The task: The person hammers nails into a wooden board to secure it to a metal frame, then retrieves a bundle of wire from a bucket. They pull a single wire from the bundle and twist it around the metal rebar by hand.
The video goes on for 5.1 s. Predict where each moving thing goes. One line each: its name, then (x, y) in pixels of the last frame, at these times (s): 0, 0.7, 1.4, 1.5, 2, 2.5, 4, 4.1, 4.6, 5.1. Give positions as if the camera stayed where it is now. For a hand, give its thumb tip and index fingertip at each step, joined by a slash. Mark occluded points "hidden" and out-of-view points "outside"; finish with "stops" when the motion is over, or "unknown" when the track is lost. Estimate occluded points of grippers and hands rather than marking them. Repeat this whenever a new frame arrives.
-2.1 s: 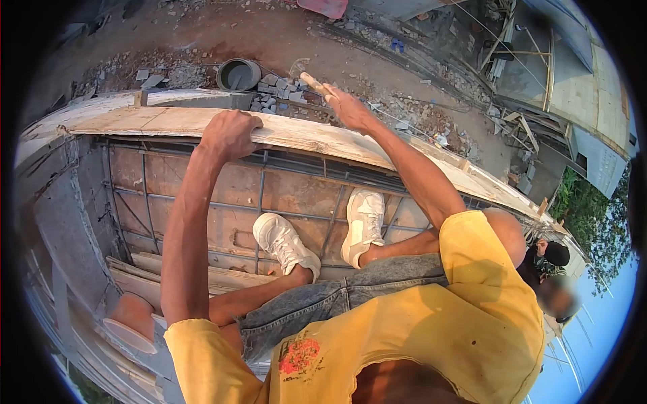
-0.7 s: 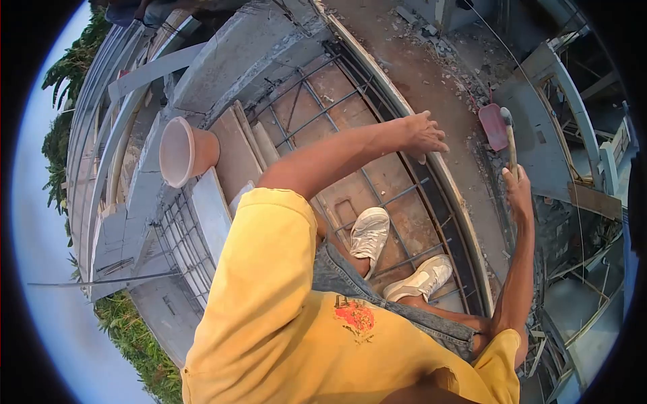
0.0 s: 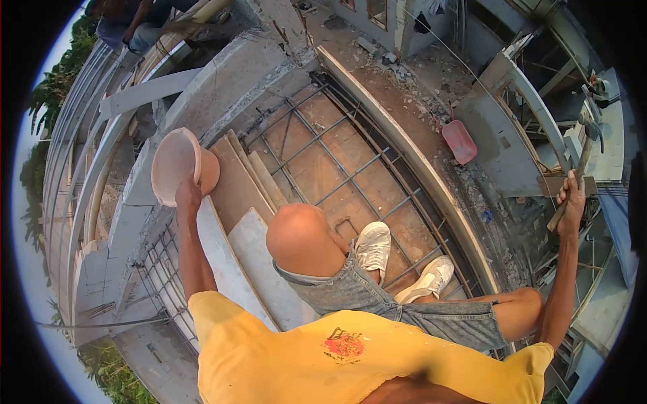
claw hammer with wooden handle: (577, 174) (566, 215) (557, 208) (555, 204) (558, 200) (507, 192) (466, 175) (462, 174) (432, 176) (438, 181)
pale pink plastic bucket: (184, 168) (308, 164) stops
steel nail: hidden hidden hidden hidden (316, 169) (477, 159) hidden hidden hidden hidden
left hand: (201, 182)/(197, 175) (310, 190)/(314, 178) (317, 168)/(322, 161) (316, 168)/(320, 162) (308, 172)/(306, 171) (441, 153)/(434, 163) (373, 126)/(361, 134) (378, 128)/(362, 137) (383, 129)/(365, 134) (387, 140)/(377, 136)
right hand: (571, 173)/(568, 172) (569, 196)/(567, 203) (553, 192)/(551, 194) (552, 189)/(549, 191) (561, 191)/(558, 180) (509, 173)/(511, 157) (463, 176)/(463, 183) (459, 175)/(459, 181) (432, 179)/(435, 183) (438, 183)/(440, 189)

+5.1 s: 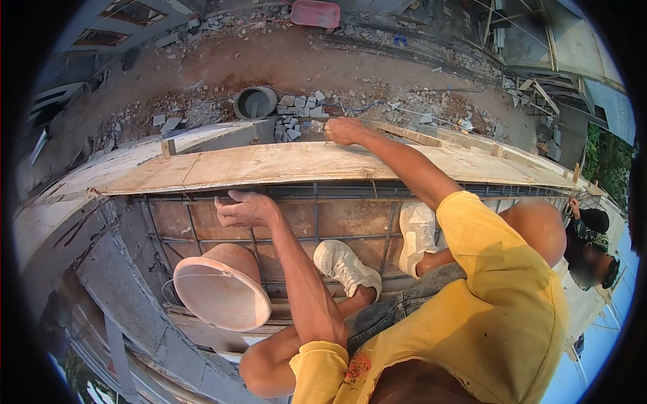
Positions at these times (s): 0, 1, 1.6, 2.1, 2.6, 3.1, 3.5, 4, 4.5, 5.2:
claw hammer with wooden handle: (326, 128) (341, 124) (342, 128) (354, 104) (374, 117) (370, 128) (378, 125) (372, 127) (376, 130) (382, 108)
left hand: (228, 194)/(218, 202) (232, 189)/(237, 191) (235, 183)/(243, 190) (234, 187)/(242, 192) (232, 188)/(237, 193) stops
right hand: (327, 133)/(335, 131) (343, 132)/(348, 131) (338, 131)/(345, 129) (349, 107)/(360, 109) (369, 115)/(369, 108) (372, 132)/(364, 119) (371, 125)/(370, 118) (362, 123)/(363, 122) (364, 124)/(363, 117) (367, 106)/(369, 99)

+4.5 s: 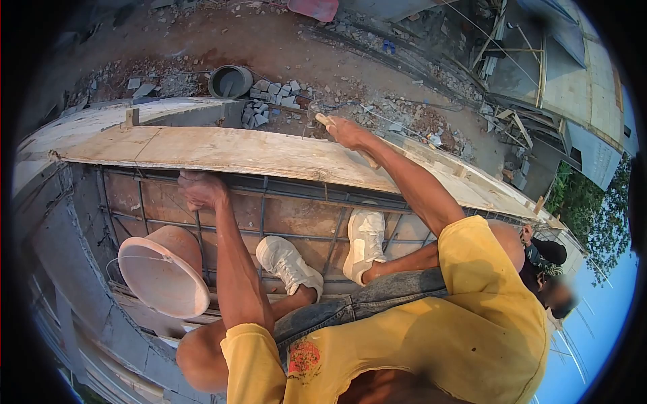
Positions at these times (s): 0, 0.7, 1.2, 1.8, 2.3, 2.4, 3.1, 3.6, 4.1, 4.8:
claw hammer with wooden handle: (340, 131) (350, 110) (335, 134) (366, 106) (363, 89) (338, 139) (384, 109) (359, 133) (352, 97) (334, 122)
right hand: (329, 123)/(330, 116) (336, 106)/(339, 99) (328, 112)/(333, 102) (351, 100)/(352, 97) (346, 88)/(347, 84) (329, 114)/(332, 108) (381, 107)/(379, 102) (359, 132)/(359, 122) (348, 104)/(350, 94) (336, 120)/(334, 110)

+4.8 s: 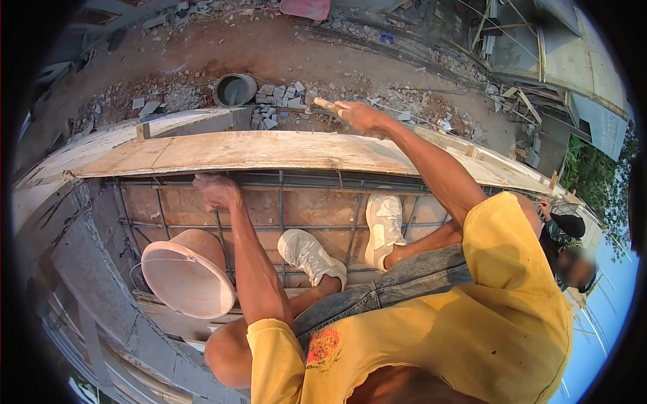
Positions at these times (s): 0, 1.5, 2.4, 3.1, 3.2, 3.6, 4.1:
claw hammer with wooden handle: (341, 112) (347, 130) (476, 145) (304, 229) (303, 223) (311, 219) (312, 217)
thin tie wire: hidden hidden hidden (111, 338) (103, 320) (88, 323) (198, 396)
left hand: (198, 172)/(203, 177) (198, 173)/(205, 177) (227, 188)/(214, 183) (117, 342)/(117, 337) (113, 333)/(115, 328) (86, 333)/(81, 322) outside/(194, 391)
right hand: (342, 110)/(340, 101) (346, 121)/(344, 109) (475, 161)/(476, 144) (323, 252)/(305, 238) (320, 244)/(302, 235) (333, 240)/(313, 228) (218, 333)/(204, 298)

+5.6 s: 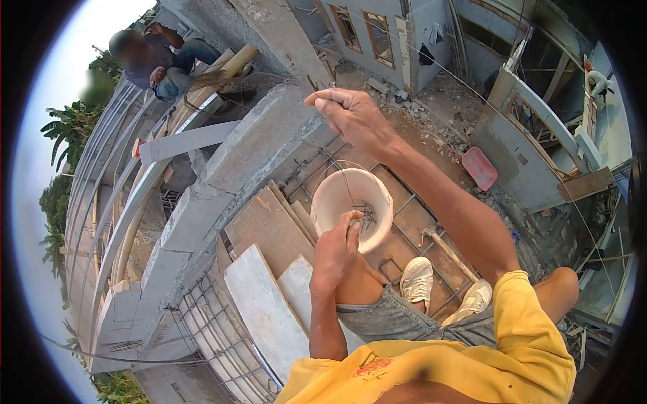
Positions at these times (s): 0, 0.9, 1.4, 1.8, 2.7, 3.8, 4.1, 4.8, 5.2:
thin tie wire: (342, 172) (416, 163) (476, 153) (521, 148) (482, 201) (459, 202) (462, 213) stops
left hand: (356, 228)/(358, 219) (368, 216)/(377, 201) (245, 254)/(221, 239) (516, 154)/(508, 141) (468, 189)/(464, 190) stops
right hand: (322, 99)/(312, 101) (421, 46)/(406, 43) (543, 139)/(532, 136) (533, 165)/(526, 148) (501, 214)/(498, 213) (472, 221)/(472, 223) (468, 231)/(467, 233) (466, 221)/(466, 222) (468, 224)/(468, 225)

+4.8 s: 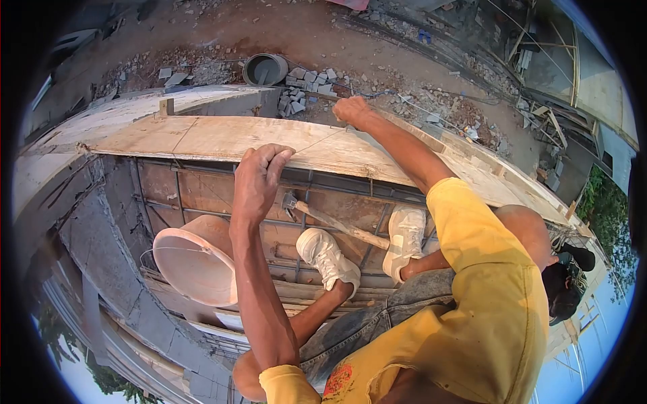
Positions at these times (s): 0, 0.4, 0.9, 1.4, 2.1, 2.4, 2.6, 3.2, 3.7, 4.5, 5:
claw hammer with wooden handle: (336, 223) (336, 223) (336, 223) (336, 223) (336, 223) (336, 223) (336, 223) (364, 224) (447, 122) (412, 84) (404, 101)
thin tie wire: (319, 140) (319, 141) (319, 140) (319, 140) (320, 140) (321, 138) (327, 156) (363, 175) (394, 193) (364, 161) hidden
left hand: (287, 154)/(287, 153) (287, 153)/(287, 152) (286, 154)/(286, 153) (286, 153)/(285, 152) (287, 153)/(287, 151) (286, 151)/(286, 149) (286, 152)/(287, 149) (343, 199)/(332, 190) (375, 205)/(367, 204) (346, 158)/(351, 181) (351, 165)/(356, 186)
right hand: (342, 118)/(343, 118) (346, 128)/(347, 127) (350, 129)/(352, 128) (351, 129)/(354, 127) (346, 122)/(349, 122) (362, 129)/(364, 128) (394, 141)/(391, 136) (367, 238)/(365, 217) (456, 149)/(450, 131) (410, 95)/(411, 77) (405, 108)/(404, 95)

